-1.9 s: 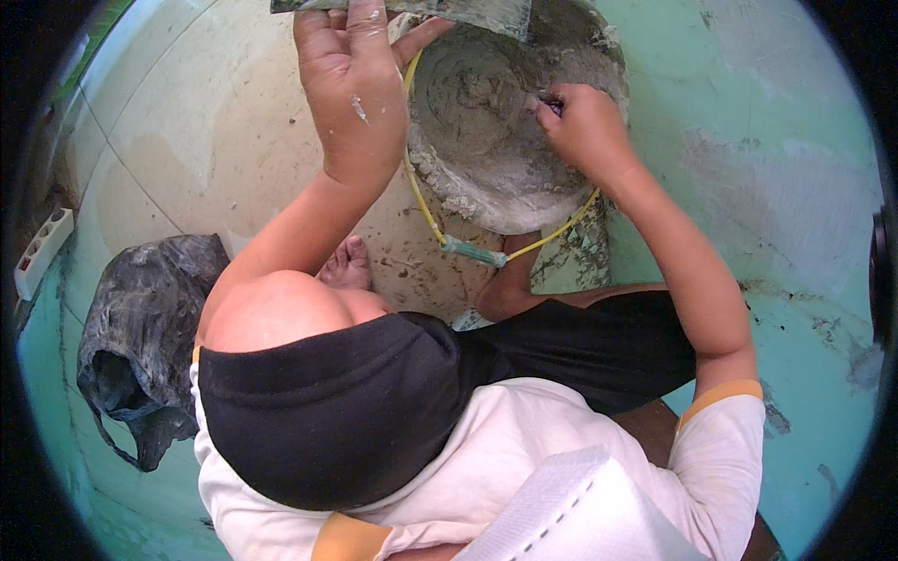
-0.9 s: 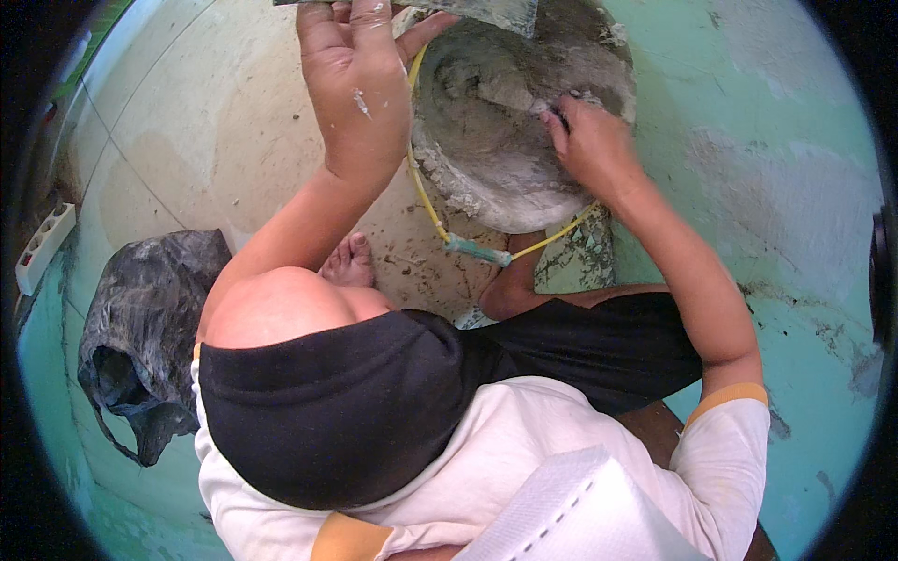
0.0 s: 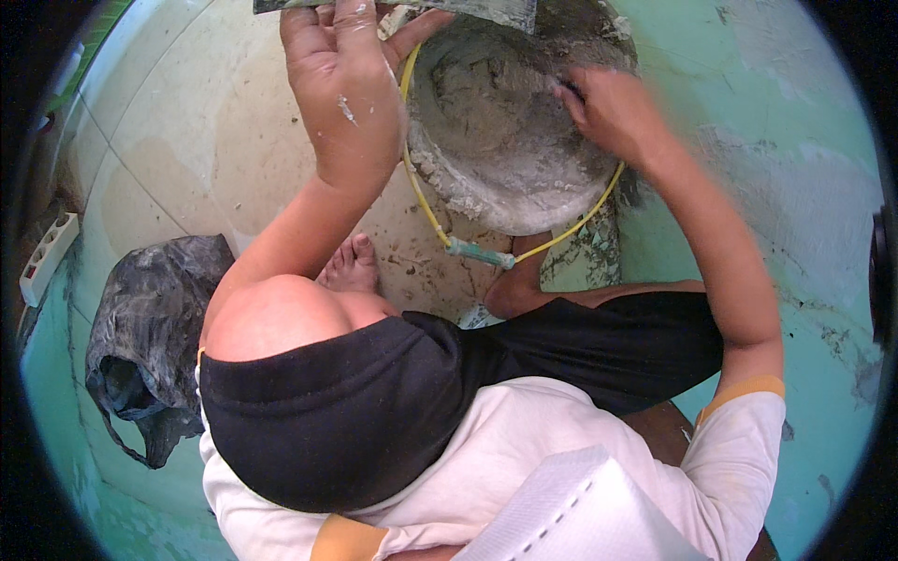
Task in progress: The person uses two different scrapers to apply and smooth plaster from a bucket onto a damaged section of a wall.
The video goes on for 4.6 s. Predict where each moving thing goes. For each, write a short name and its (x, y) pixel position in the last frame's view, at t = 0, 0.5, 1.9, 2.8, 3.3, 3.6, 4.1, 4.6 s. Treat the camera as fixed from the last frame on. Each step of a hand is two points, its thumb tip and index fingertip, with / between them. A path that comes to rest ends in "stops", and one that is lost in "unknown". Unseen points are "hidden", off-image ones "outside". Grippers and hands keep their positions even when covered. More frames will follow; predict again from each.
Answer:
wide rectangular metal scraper: (400, 3) outside outside outside outside outside outside outside
narrow putty knife with dark handle: (544, 83) (518, 127) (486, 96) (511, 78) (596, 36) outside outside hidden
right hand: (564, 90)/(578, 86) (538, 136)/(549, 145) (502, 105)/(515, 102) (535, 100)/(542, 93) (641, 83)/(634, 81) outside outside unknown

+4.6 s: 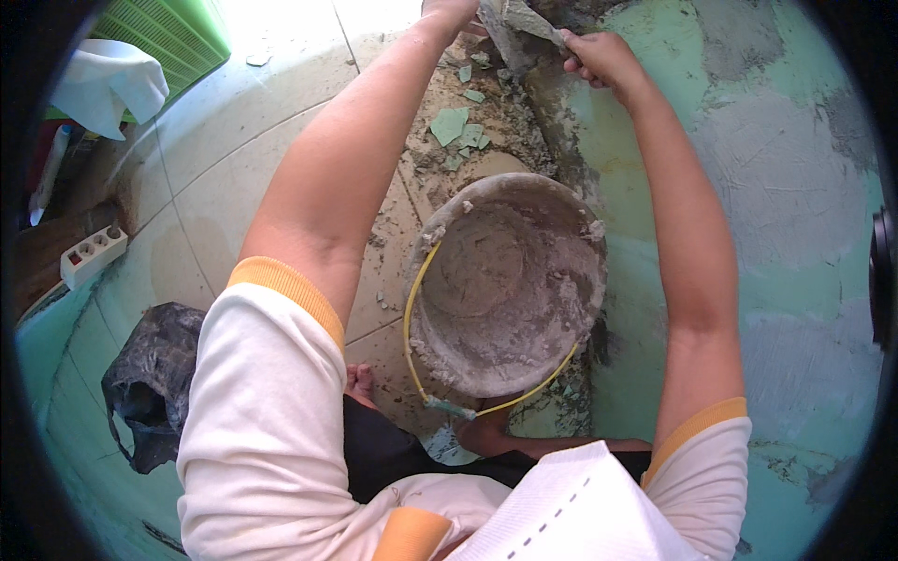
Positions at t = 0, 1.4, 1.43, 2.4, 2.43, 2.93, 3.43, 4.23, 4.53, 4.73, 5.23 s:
wide rectangular metal scraper: (497, 25) (510, 29) (509, 29) (510, 32) (514, 33) (520, 30) (510, 33) (509, 38) (509, 36) (506, 38) (468, 45)
narrow putty knife with dark handle: (546, 29) (556, 29) (553, 29) (551, 26) (558, 29) (564, 26) (542, 19) (542, 27) (561, 37) (562, 40) (507, 38)
left hand: outside (470, 4)/outside (474, 4)/outside outside outside outside (472, 3)/(466, 4) (472, 0)/(467, 6) outside/(464, 7) outside/(463, 9) (446, 26)/(435, 22)
right hand: (559, 33)/(570, 60) (576, 40)/(593, 60) (577, 41)/(593, 60) (569, 34)/(587, 49) (580, 41)/(597, 56) (583, 38)/(597, 55) (556, 29)/(572, 45) (559, 43)/(569, 54) (578, 55)/(588, 66) (574, 61)/(583, 72) (510, 50)/(524, 43)

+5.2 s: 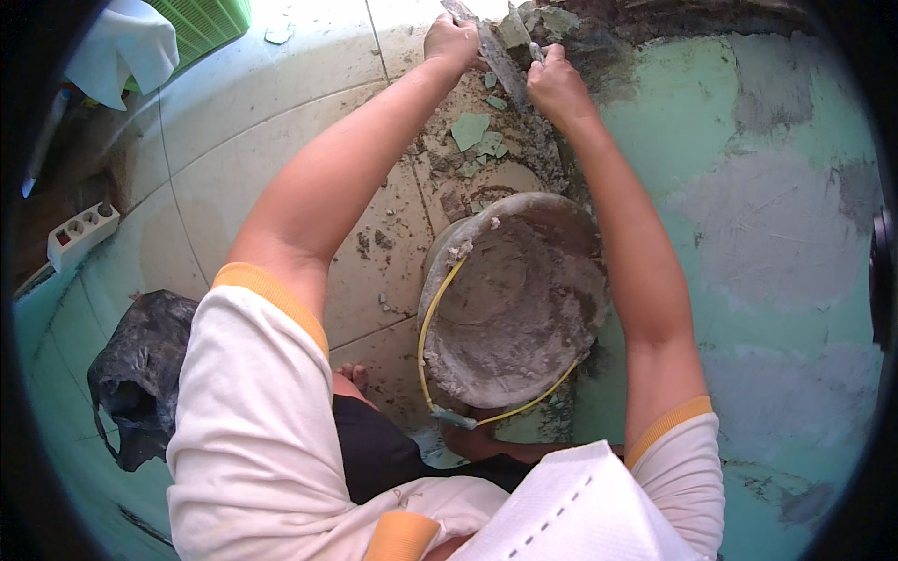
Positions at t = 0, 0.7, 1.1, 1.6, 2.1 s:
wide rectangular metal scraper: (490, 49) (491, 69) (485, 93) (478, 106) (486, 116)
narrow putty knife with dark handle: (532, 48) (563, 50) (578, 59) (552, 40) (582, 67)
left hand: (471, 26)/(458, 21) (472, 39)/(467, 39) (467, 60)/(466, 67) (456, 76)/(457, 85) (467, 86)/(464, 93)
right hand: (534, 61)/(547, 54) (576, 79)/(580, 75) (593, 93)/(592, 92) (567, 67)/(571, 65) (598, 105)/(601, 100)

